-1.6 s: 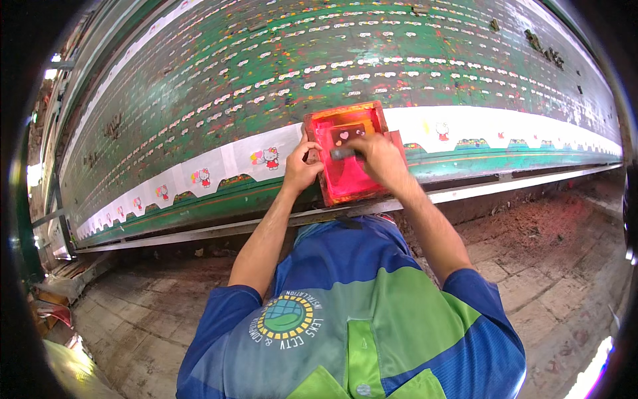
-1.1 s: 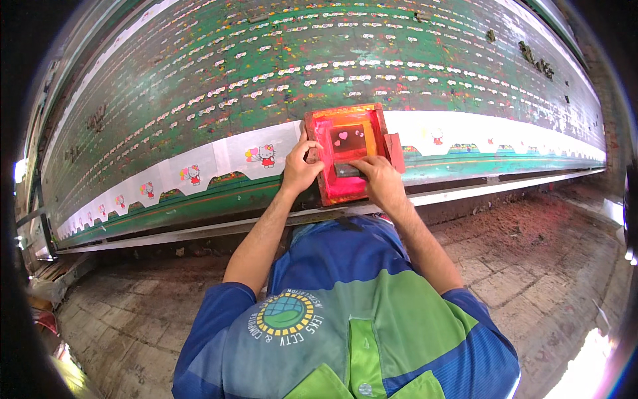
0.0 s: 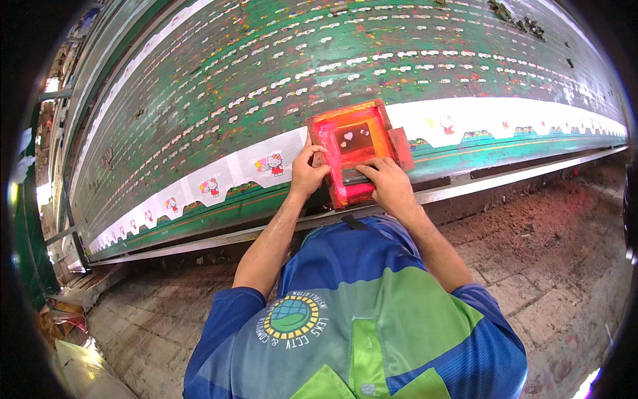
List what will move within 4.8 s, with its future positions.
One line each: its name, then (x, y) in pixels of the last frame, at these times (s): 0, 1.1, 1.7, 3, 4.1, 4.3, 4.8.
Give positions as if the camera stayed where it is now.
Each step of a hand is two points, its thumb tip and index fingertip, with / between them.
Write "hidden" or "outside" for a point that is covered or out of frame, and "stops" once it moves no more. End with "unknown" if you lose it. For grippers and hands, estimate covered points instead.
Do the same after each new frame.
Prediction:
red wooden screen printing frame: (357, 153) (358, 151) (438, 136) (441, 136) (491, 133) stops
small dark squeegee: (358, 175) (362, 173) (444, 159) (445, 159) (499, 150) (500, 138) (498, 138)
left hand: (327, 166)/(325, 152) (328, 162)/(326, 149) (407, 145)/(405, 132) (413, 146)/(411, 133) (472, 141)/(474, 126) stops
right hand: (375, 183)/(360, 167) (383, 184)/(364, 166) (459, 167)/(447, 152) (461, 165)/(449, 150) (505, 152)/(498, 143) (508, 139)/(499, 132) (508, 143)/(499, 132)

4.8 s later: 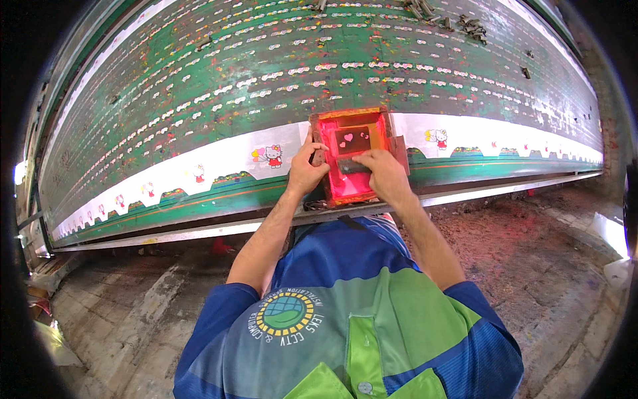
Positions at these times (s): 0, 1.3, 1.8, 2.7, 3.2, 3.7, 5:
red wooden screen printing frame: (356, 157) (434, 149) (431, 151) (469, 148) (486, 147) (479, 148) (518, 149)
small dark squeegee: (354, 165) (435, 168) (434, 122) (470, 169) (488, 166) (488, 129) (522, 165)
left hand: (326, 164)/(325, 148) (403, 157)/(405, 143) (407, 157)/(407, 142) (446, 157)/(448, 143) (462, 152)/(464, 140) (462, 153)/(462, 139) (499, 151)/(501, 141)
right hand: (370, 170)/(356, 157) (447, 175)/(438, 162) (448, 131)/(437, 121) (481, 177)/(474, 162) (496, 174)/(492, 161) (495, 136)/(488, 126) (527, 170)/(525, 160)

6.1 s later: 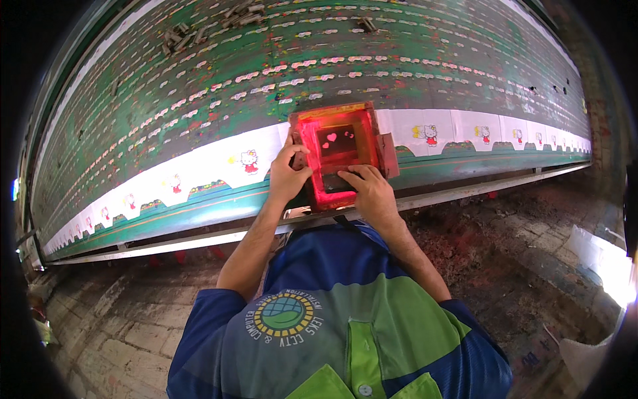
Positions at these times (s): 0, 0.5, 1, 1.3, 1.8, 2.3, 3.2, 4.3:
red wooden screen printing frame: (340, 155) (416, 144) (409, 144) (413, 145) (435, 143) (476, 141) (475, 142) (505, 140)
small dark squeegee: (339, 182) (416, 169) (419, 153) (414, 127) (437, 169) (479, 163) (481, 160) (515, 159)
left hand: (307, 169)/(305, 152) (386, 157)/(386, 141) (383, 154)/(381, 139) (384, 152)/(385, 137) (408, 156)/(412, 142) (453, 147)/(456, 134) (457, 148)/(457, 134) (494, 145)/(496, 134)
right hand: (359, 187)/(342, 172) (433, 177)/(422, 160) (432, 155)/(421, 143) (427, 132)/(416, 120) (452, 176)/(442, 160) (487, 170)/(483, 157) (490, 165)/(484, 152) (520, 163)/(516, 153)

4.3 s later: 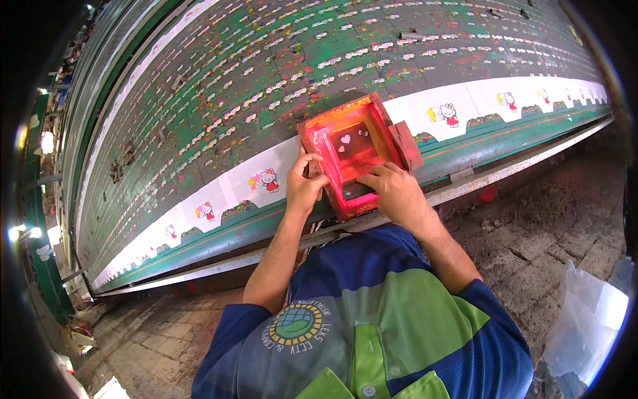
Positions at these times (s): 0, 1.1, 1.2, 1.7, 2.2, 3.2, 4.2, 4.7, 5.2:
red wooden screen printing frame: (356, 156) (402, 139) (425, 132) (440, 127) (440, 130) (504, 112) (508, 115) (535, 107) (540, 105)
small dark squeegee: (359, 188) (407, 166) (430, 158) (444, 153) (428, 99) (512, 135) (513, 125) (541, 128) (551, 124)
left hand: (325, 176)/(320, 160) (373, 162)/(372, 146) (397, 154)/(395, 137) (408, 149)/(406, 131) (414, 142)/(410, 128) (484, 124)/(482, 111) (490, 123)/(486, 109) (522, 118)/(522, 105) (525, 114)/(521, 102)
right hand: (377, 189)/(361, 176) (428, 168)/(410, 153) (449, 162)/(433, 146) (461, 158)/(448, 142) (443, 102)/(427, 93) (523, 141)/(512, 125) (526, 129)/(514, 116) (551, 134)/(542, 120) (558, 131)/(551, 117)

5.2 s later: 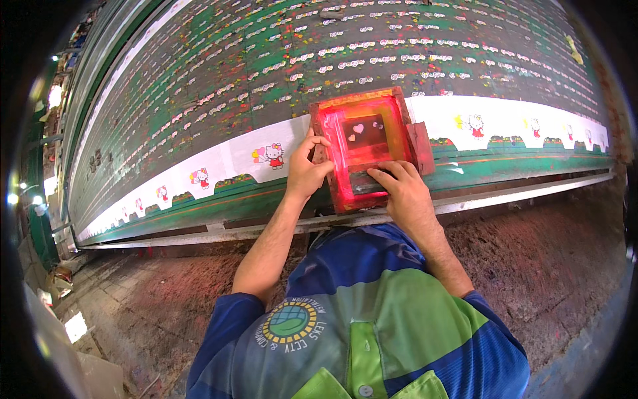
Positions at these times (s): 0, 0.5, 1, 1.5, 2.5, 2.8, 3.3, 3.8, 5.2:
red wooden screen printing frame: (366, 149) (370, 149) (370, 148) (371, 148) (445, 140) (464, 138) (459, 137) (464, 141) (517, 137)
small dark squeegee: (368, 181) (359, 132) (359, 161) (367, 127) (455, 170) (474, 165) (466, 150) (468, 150) (530, 135)
left hand: (331, 162)/(328, 146) (332, 161)/(329, 144) (318, 140)/(322, 128) (328, 140)/(335, 138) (410, 151)/(411, 133) (430, 146)/(428, 131) (431, 145)/(430, 127) (434, 146)/(432, 127) (500, 144)/(498, 128)
right hand: (394, 190)/(373, 169) (383, 141)/(363, 123) (380, 157)/(357, 149) (394, 131)/(372, 116) (473, 180)/(460, 158) (488, 177)/(479, 156) (480, 155)/(468, 140) (485, 157)/(471, 139) (537, 139)/(532, 128)

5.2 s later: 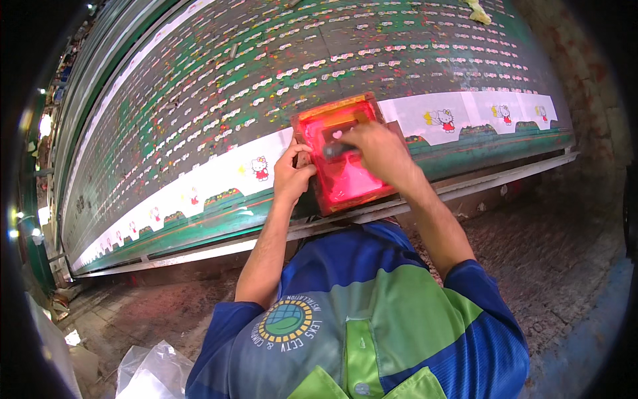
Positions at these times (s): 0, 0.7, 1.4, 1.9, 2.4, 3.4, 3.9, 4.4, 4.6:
red wooden screen printing frame: (346, 153) (349, 150) (434, 131) (434, 133) (438, 131) (489, 123) (499, 124) (513, 120) (535, 119)
small dark squeegee: (341, 149) (354, 178) (441, 155) (431, 98) (445, 155) (501, 127) (502, 135) (517, 139) (540, 137)
left hand: (313, 170)/(311, 153) (318, 166)/(314, 148) (400, 145)/(396, 129) (407, 142)/(403, 125) (405, 143)/(402, 126) (470, 136)/(468, 116) (479, 132)/(477, 115) (496, 131)/(496, 115) (523, 129)/(523, 114)
right hand: (356, 150)/(342, 140) (379, 185)/(358, 166) (459, 164)/(445, 145) (443, 107)/(431, 95) (464, 163)/(448, 144) (511, 131)/(502, 119) (515, 142)/(504, 127) (530, 147)/(520, 131) (550, 145)/(542, 130)

